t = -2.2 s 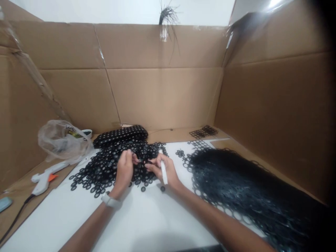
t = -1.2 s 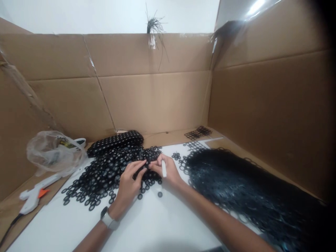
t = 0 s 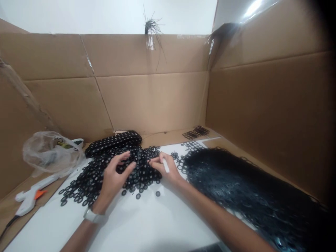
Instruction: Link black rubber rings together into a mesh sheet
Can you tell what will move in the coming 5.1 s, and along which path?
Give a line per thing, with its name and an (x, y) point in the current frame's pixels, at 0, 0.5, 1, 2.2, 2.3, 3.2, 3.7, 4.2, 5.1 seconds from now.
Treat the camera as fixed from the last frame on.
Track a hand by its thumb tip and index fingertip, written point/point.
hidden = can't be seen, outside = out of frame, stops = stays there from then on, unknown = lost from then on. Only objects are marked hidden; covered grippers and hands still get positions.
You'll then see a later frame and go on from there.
white pen-like tool: (166, 165) (163, 158) (164, 159) (164, 161) (163, 162) (160, 169) (168, 159) (162, 161) (169, 158)
black rubber ring sheet: (144, 169) (143, 166) (158, 177) (171, 186) (171, 185) (171, 189) (173, 183) (172, 187) (173, 181)
left hand: (134, 163)/(129, 152) (131, 162)/(128, 152) (150, 186)/(155, 173) (140, 166)/(139, 158) (141, 166)/(140, 157) (144, 168)/(144, 162) (136, 163)/(138, 162) (139, 166)/(140, 157) (137, 165)/(141, 163)
right hand: (151, 163)/(162, 163) (157, 155)/(162, 156) (155, 161)/(161, 162) (151, 169)/(159, 162) (152, 170)/(159, 162) (148, 170)/(157, 166) (158, 157)/(166, 157) (150, 168)/(159, 160) (155, 160)/(167, 156)

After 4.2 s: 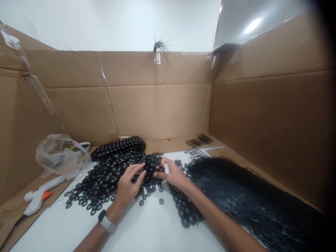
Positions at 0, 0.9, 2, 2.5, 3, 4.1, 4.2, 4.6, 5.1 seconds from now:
white pen-like tool: (166, 168) (173, 165) (159, 179) (161, 180) (161, 177) (165, 175) (166, 173) (169, 167) (167, 173)
black rubber ring sheet: (176, 195) (176, 189) (166, 198) (165, 197) (162, 196) (163, 194) (165, 193) (167, 184) (162, 189)
left hand: (144, 172)/(144, 163) (141, 171)/(145, 169) (151, 177)/(153, 167) (147, 175)/(151, 168) (145, 175)/(151, 171) (149, 175)/(152, 174) (147, 174)/(149, 174) (135, 167)/(136, 160) (150, 173)/(152, 170)
right hand: (154, 175)/(163, 167) (159, 166)/(170, 163) (156, 181)/(157, 174) (151, 177)/(158, 175) (153, 175)/(161, 174) (149, 180)/(161, 174) (151, 178)/(163, 172) (161, 173)/(166, 167) (151, 177)/(162, 170)

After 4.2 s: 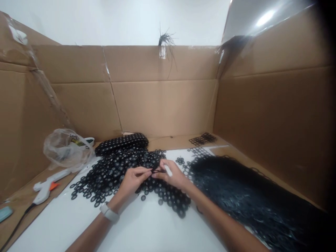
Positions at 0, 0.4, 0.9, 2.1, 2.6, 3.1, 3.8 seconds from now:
white pen-like tool: (168, 170) (171, 164) (170, 170) (169, 168) (172, 162) (171, 168) (174, 162)
black rubber ring sheet: (166, 190) (169, 180) (164, 185) (163, 183) (164, 179) (161, 182) (160, 176)
left hand: (150, 171)/(152, 170) (138, 162)/(139, 156) (152, 170)/(154, 167) (148, 168)/(152, 170) (146, 167)/(148, 163) (148, 168)/(150, 168) (150, 169)/(150, 161)
right hand: (154, 174)/(165, 169) (163, 170)/(169, 164) (153, 174)/(165, 167) (156, 172)/(167, 166) (163, 172)/(168, 162) (156, 171)/(167, 166) (158, 168)/(169, 162)

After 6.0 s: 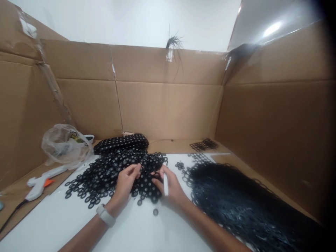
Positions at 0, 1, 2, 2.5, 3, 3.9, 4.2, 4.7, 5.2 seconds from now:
white pen-like tool: (165, 183) (168, 182) (171, 179) (173, 180) (173, 181) (173, 183) (172, 179) (171, 185) (171, 181)
left hand: (142, 165)/(142, 169) (139, 164)/(138, 165) (152, 176)/(152, 177) (140, 165)/(142, 171) (151, 175)/(151, 168) (137, 164)/(138, 159) (150, 175)/(152, 167) (149, 172)/(149, 180) (133, 160)/(132, 155)

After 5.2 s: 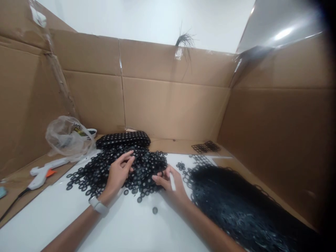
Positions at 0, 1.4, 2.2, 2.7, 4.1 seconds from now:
white pen-like tool: (172, 181) (173, 184) (182, 182) (185, 165) (174, 176)
black rubber ring sheet: (151, 175) (152, 176) (154, 175) (161, 175) (178, 208)
left hand: (135, 157)/(134, 152) (147, 166)/(148, 171) (147, 168)/(147, 167) (152, 187)/(159, 181) (154, 176)/(154, 167)
right hand: (154, 177)/(168, 177) (156, 179)/(168, 179) (165, 168)/(172, 175) (172, 158)/(173, 166) (159, 181)/(170, 174)

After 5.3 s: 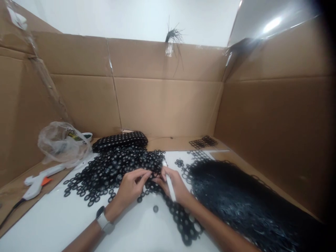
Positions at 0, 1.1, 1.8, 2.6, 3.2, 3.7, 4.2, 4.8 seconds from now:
white pen-like tool: (170, 186) (168, 186) (172, 172) (170, 178) (168, 170) (168, 178) (169, 178) (171, 180)
black rubber ring sheet: (177, 210) (177, 211) (179, 205) (176, 202) (170, 199) (162, 197) (169, 205) (165, 205)
left hand: (150, 174)/(153, 176) (136, 160)/(138, 169) (155, 182)/(157, 173) (143, 167)/(145, 170) (148, 173)/(151, 167) (151, 174)/(152, 178) (129, 158)/(128, 152) (152, 175)/(153, 171)
right hand: (154, 178)/(166, 180) (153, 178)/(164, 180) (159, 174)/(164, 172) (155, 180)/(162, 175) (157, 178)/(165, 168) (154, 179)/(156, 164) (156, 184)/(157, 170) (153, 178)/(155, 169)

